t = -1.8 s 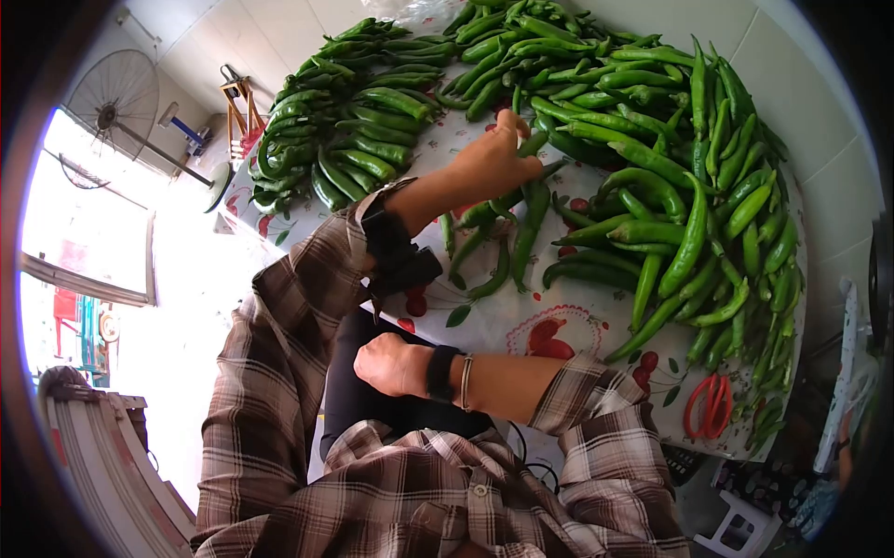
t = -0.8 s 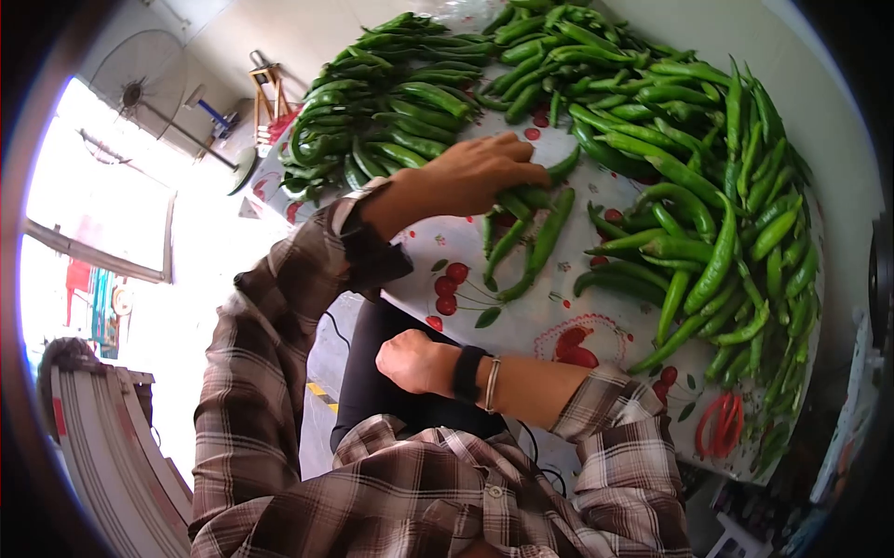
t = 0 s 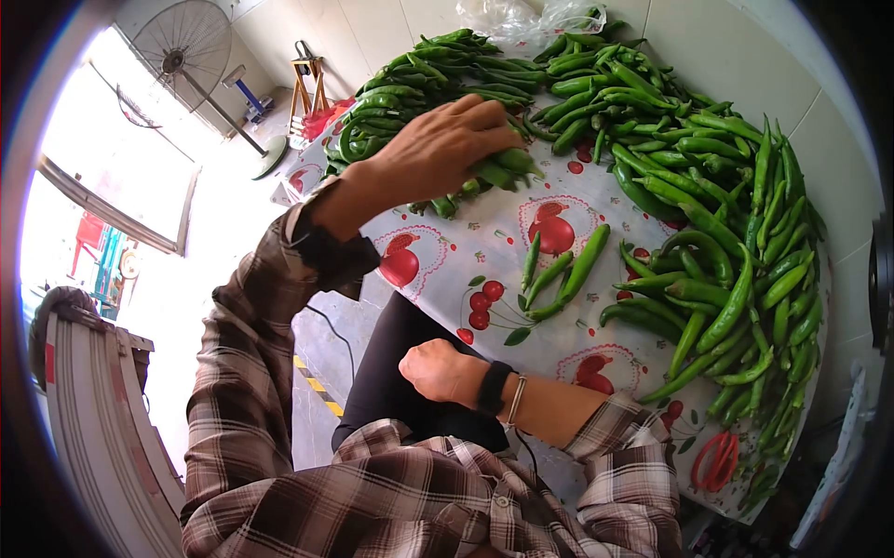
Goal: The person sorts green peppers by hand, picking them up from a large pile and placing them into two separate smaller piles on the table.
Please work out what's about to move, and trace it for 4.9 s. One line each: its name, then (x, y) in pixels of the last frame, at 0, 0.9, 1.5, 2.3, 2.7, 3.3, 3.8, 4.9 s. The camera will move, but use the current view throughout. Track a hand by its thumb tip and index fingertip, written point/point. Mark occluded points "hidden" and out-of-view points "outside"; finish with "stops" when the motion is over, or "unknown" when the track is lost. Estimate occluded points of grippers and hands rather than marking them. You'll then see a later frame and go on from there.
handful of green peppers: (503, 167) (444, 175) (429, 179) stops
small slim green pepper: (531, 259) (531, 259) (531, 259) (538, 273) (541, 279) (543, 279) (538, 249) (557, 266)
left hand: (484, 164)/(520, 147) (409, 165)/(446, 150) (399, 180)/(449, 157) (539, 267)/(558, 258) (522, 272)/(559, 269) (527, 279)/(551, 271) (528, 256)/(538, 238) (541, 279)/(550, 249)

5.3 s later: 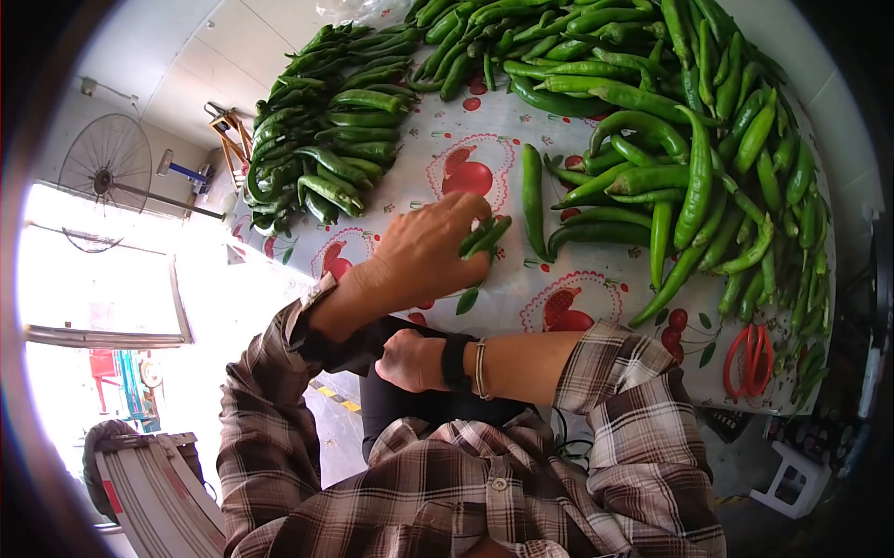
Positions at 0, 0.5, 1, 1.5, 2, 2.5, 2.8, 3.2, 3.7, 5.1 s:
small slim green pepper: (476, 236) (474, 200) (467, 148) (508, 187) (511, 195) (487, 155) (545, 157) (522, 152) hidden hidden
short green pepper: (489, 237) (480, 199) (470, 147) (511, 187) (516, 195) (490, 154) (542, 156) (517, 152) hidden hidden
small curved green pepper: (480, 230) (470, 180) (511, 202) (511, 202) (520, 217) (509, 160) hidden hidden hidden hidden
long straight green pepper: (532, 199) (532, 199) (532, 199) (532, 199) (532, 199) (532, 199) (532, 199) (527, 172) (354, 154) hidden
left hand: (474, 255)/(475, 217) (471, 216)/(467, 186) (475, 167)/(462, 153) (501, 191)/(510, 167) (501, 208)/(509, 178) (505, 170)/(484, 147) (558, 190)/(520, 135) (508, 199)/(505, 152) (346, 166)/(360, 118) (593, 248)/(591, 119)

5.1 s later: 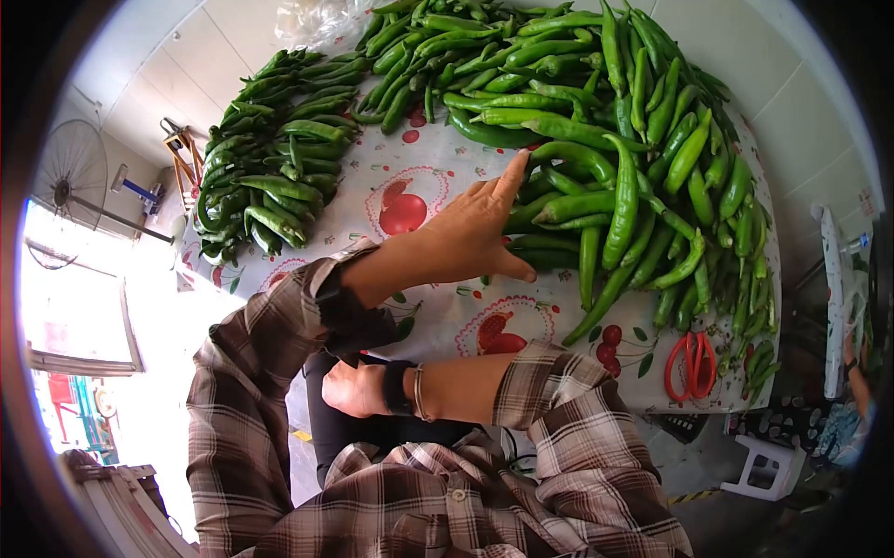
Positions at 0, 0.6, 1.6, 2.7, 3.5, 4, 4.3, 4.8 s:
thick bright green pepper: (577, 206) (577, 206) (478, 169) (493, 180) (439, 175) (430, 158) (425, 162) (467, 201)
curved light green pepper: (588, 265) (588, 265) (499, 237) (493, 243) stops
long dark green pepper: (549, 259) (549, 261) (453, 239) (441, 240) stops
left hand: (524, 274)/(521, 151) (523, 270)/(556, 166) (433, 249)/(438, 167) (462, 199)/(483, 162) (445, 214)/(426, 185) (432, 186)/(427, 166) (432, 194)/(428, 171) (455, 231)/(462, 195)

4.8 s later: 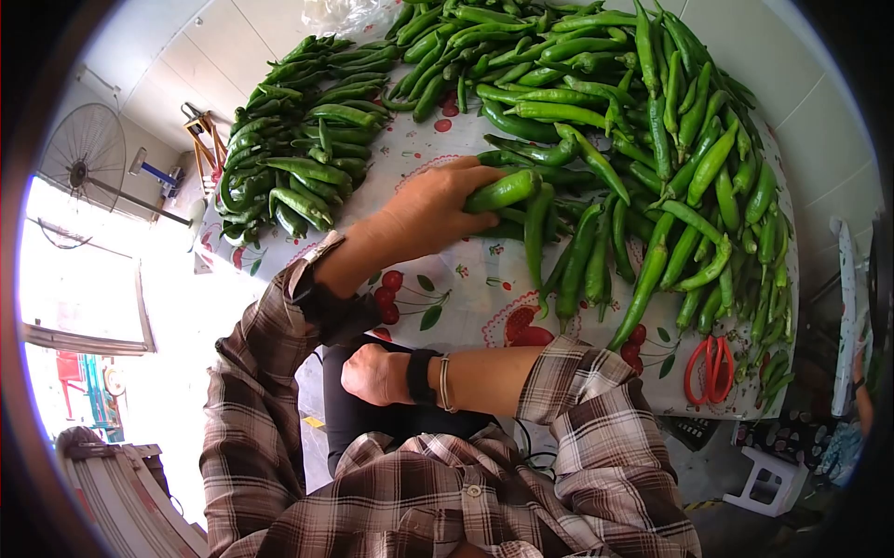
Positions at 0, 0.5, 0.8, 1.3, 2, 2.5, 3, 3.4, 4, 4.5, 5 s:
thick bright green pepper: (501, 191) (516, 209) (517, 211) (517, 213) (499, 204) (467, 161) (530, 200) (526, 207) (501, 187) (502, 188) (539, 196)
curved light green pepper: (535, 230) (535, 230) (530, 247) (526, 247) (523, 238) (517, 234) (502, 257) (526, 186) (524, 190) (525, 191) hidden
left hand: (488, 221)/(497, 186) (502, 236)/(512, 187) (502, 240)/(516, 187) (502, 238)/(514, 189) (495, 233)/(498, 189) (474, 199)/(466, 164) (535, 243)/(510, 198) (520, 243)/(507, 211) (512, 227)/(502, 203) (511, 229)/(503, 201) (536, 234)/(535, 203)

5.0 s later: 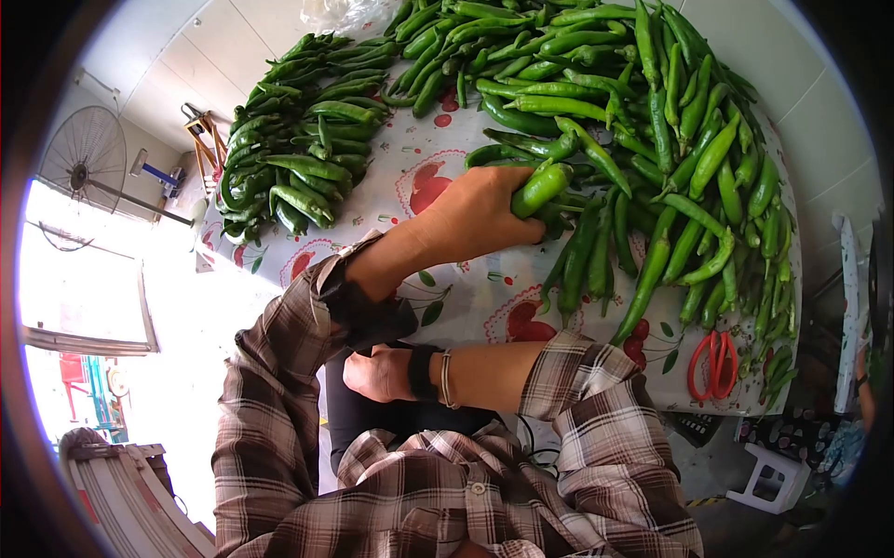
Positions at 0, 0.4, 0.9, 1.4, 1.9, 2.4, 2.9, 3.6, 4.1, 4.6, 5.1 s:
thick bright green pepper: (539, 190) (541, 182) (545, 173) (530, 188) (493, 179) (491, 178) (491, 178) (490, 177) (490, 177) (473, 171) (473, 169)
long dark green pepper: (511, 228) (511, 228) (511, 228) (511, 228) (511, 228) (511, 228) (511, 228) (511, 228) (511, 228) (493, 230) (463, 236)
left hand: (537, 228)/(536, 197) (538, 224)/(529, 199) (538, 217)/(524, 197) (527, 228)/(517, 203) (489, 217)/(479, 193) (488, 217)/(478, 191) (491, 218)/(478, 191) (490, 216)/(477, 194) (488, 216)/(480, 190) (470, 206)/(472, 178) (466, 200)/(469, 173)

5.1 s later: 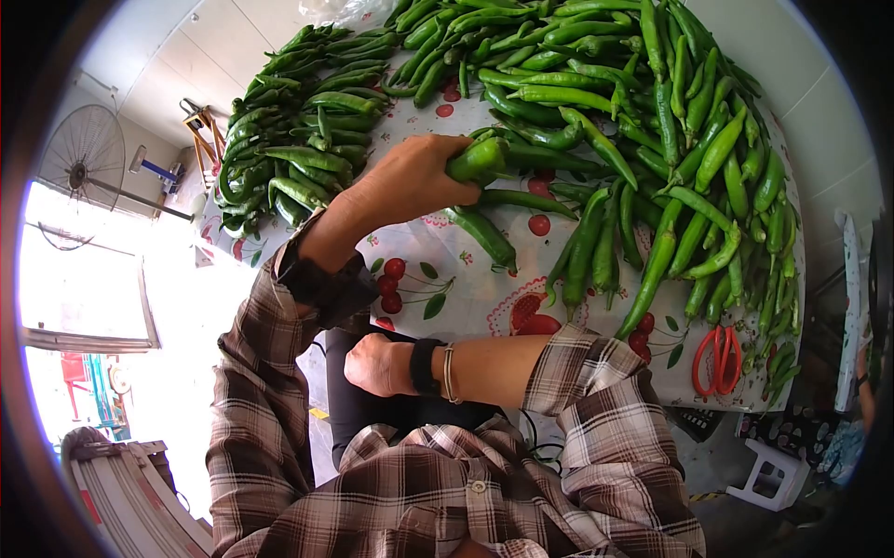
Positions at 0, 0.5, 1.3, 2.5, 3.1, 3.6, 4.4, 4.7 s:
thick bright green pepper: (476, 159) (497, 188) (376, 155) (318, 163) (321, 166) (320, 166) (324, 151) (322, 150)
curved light green pepper: hidden (501, 169) (374, 134) (318, 147) (321, 148) (319, 148) (320, 136) (316, 134)
left hand: (470, 191)/(472, 163) (481, 207)/(497, 163) (376, 174)/(387, 130) (318, 183)/(322, 144) (317, 180)/(323, 145) (317, 181)/(320, 146) (309, 165)/(316, 128) (311, 164)/(317, 128)

